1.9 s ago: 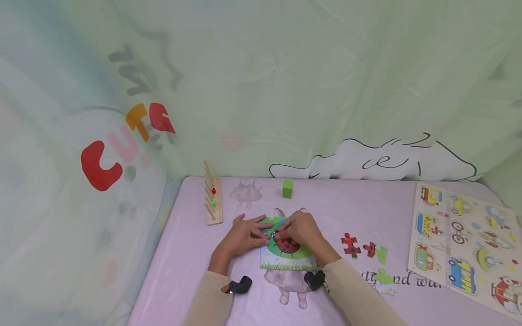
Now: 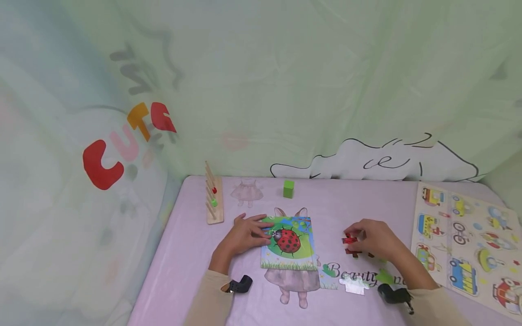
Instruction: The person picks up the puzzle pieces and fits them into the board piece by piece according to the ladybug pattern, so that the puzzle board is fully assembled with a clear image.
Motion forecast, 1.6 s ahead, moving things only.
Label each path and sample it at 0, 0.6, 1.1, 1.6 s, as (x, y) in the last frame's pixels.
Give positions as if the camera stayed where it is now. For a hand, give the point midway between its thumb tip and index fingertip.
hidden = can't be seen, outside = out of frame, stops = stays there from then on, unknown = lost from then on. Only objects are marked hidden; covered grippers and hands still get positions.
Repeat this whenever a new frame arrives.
red spotted puzzle piece: (351, 244) (350, 242) (347, 243) (329, 243)
right hand: (358, 240) (359, 242) (355, 238) (339, 231)

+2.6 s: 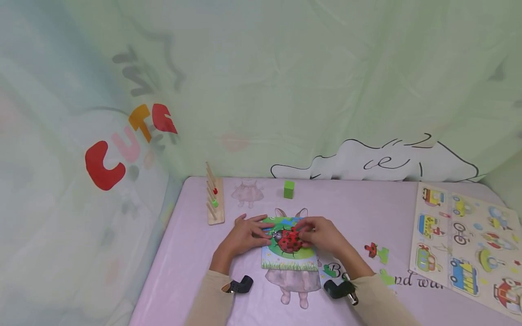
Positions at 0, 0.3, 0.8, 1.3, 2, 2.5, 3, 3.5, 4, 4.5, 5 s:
left hand: (283, 240) (284, 240) (283, 240) (283, 240) (295, 239) stops
right hand: (310, 232) (307, 235) (306, 235) (305, 235) (306, 235) (306, 238) stops

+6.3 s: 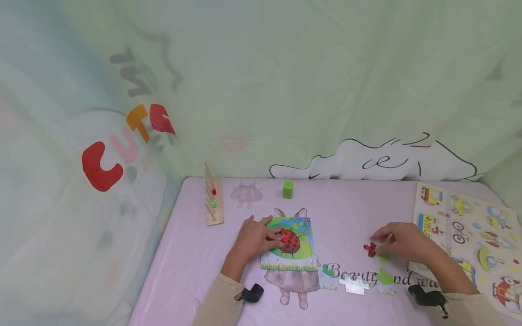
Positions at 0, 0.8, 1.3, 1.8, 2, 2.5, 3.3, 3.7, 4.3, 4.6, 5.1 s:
red and green puzzle piece: (376, 251) (374, 251) (370, 250) (340, 243) (329, 241) (314, 241) (302, 241) stops
right hand: (384, 245) (385, 250) (379, 248) (354, 238) (345, 236) (330, 237) (319, 238) stops

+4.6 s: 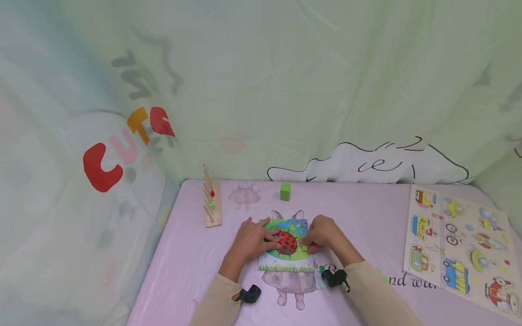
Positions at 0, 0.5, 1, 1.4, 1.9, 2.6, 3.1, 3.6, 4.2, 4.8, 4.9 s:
left hand: (291, 242) (294, 242) (306, 244) (305, 244) (305, 240) (306, 241) (303, 240) (292, 239) (284, 248) (286, 244) (287, 243)
right hand: (317, 241) (317, 242) (318, 242) (315, 241) (314, 241) (313, 239) (314, 238) (314, 238) (313, 239) (333, 266) (334, 271)

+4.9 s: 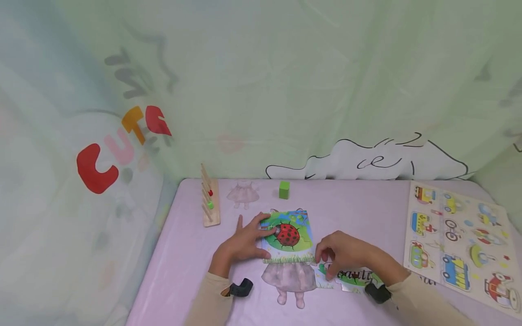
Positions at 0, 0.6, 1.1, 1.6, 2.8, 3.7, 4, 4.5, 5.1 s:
pale blue-green corner puzzle piece: (325, 275) (324, 275) (323, 274) (323, 274) (298, 242) (278, 246) stops
right hand: (334, 270) (332, 276) (330, 275) (334, 274) (305, 238) (290, 238) stops

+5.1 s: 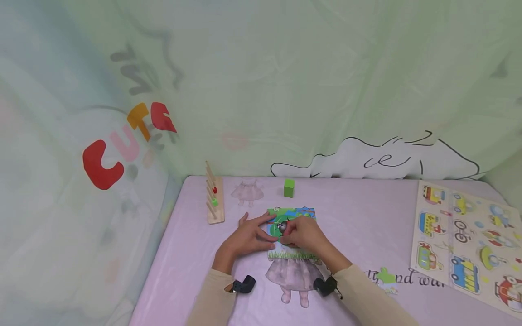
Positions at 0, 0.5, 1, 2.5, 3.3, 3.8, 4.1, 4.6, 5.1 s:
green and white edge puzzle piece: (356, 283) (356, 283) (356, 283) (356, 283) (356, 283) (353, 280) (348, 273) (328, 252) (301, 244)
right hand: (296, 240) (297, 246) (297, 247) (310, 246) (356, 277) (360, 281) (356, 272) (335, 250) (320, 240)

